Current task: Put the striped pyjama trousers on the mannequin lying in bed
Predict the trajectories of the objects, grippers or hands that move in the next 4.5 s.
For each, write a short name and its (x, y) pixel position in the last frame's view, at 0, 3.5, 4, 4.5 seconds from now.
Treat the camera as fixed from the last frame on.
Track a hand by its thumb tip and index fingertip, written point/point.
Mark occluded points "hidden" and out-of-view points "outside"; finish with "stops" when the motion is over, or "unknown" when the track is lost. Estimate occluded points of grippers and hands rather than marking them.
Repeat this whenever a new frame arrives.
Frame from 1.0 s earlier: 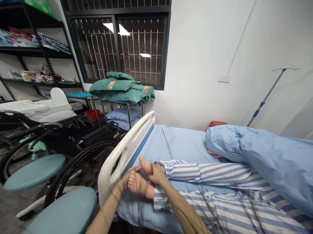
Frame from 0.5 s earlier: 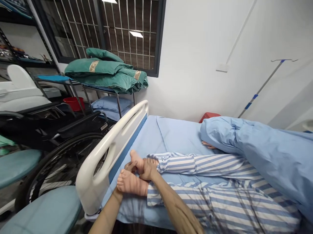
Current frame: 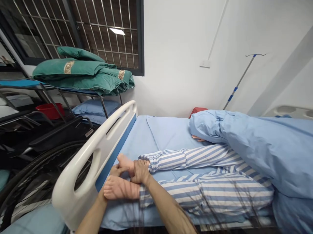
blue and white striped pyjama trousers: (205, 175) (205, 175) (216, 174) (215, 171)
right hand: (131, 179)/(134, 165) (129, 188)/(129, 181) (172, 165)/(169, 157) (174, 162)/(171, 157)

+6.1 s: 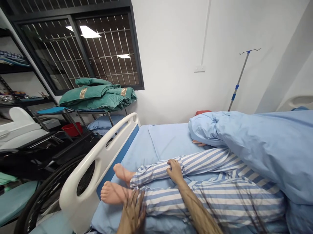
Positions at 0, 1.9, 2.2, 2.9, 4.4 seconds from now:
blue and white striped pyjama trousers: (208, 181) (199, 179) stops
left hand: (140, 208)/(148, 192) (146, 159)/(147, 163) (148, 159)/(150, 163) (150, 155)/(153, 161) (168, 152)/(171, 158)
right hand: (170, 169)/(166, 165) (151, 159)/(151, 164) (153, 157)/(153, 164) (159, 154)/(161, 160) (170, 151)/(171, 157)

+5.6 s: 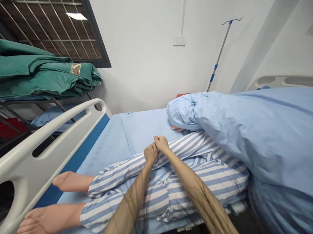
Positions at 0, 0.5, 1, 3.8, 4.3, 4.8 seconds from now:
left hand: (154, 143)/(157, 149) (155, 139)/(158, 147) (161, 140)/(164, 147) (180, 133)/(183, 137) (182, 135)/(183, 139) (140, 137)/(139, 145)
right hand: (155, 137)/(157, 144) (161, 138)/(162, 146) (163, 138)/(164, 145) (185, 127)/(182, 132) (187, 126)/(183, 131) (190, 130)/(187, 133)

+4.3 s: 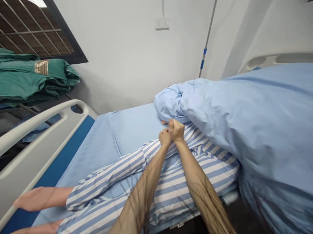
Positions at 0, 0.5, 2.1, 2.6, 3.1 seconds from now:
left hand: (169, 130)/(171, 133) (119, 139)/(118, 148) (102, 157)/(112, 161) (92, 153)/(102, 158) unknown
right hand: (171, 120)/(168, 125) (177, 123)/(175, 126) (93, 155)/(102, 163) (109, 152)/(115, 161) (104, 150)/(111, 158)

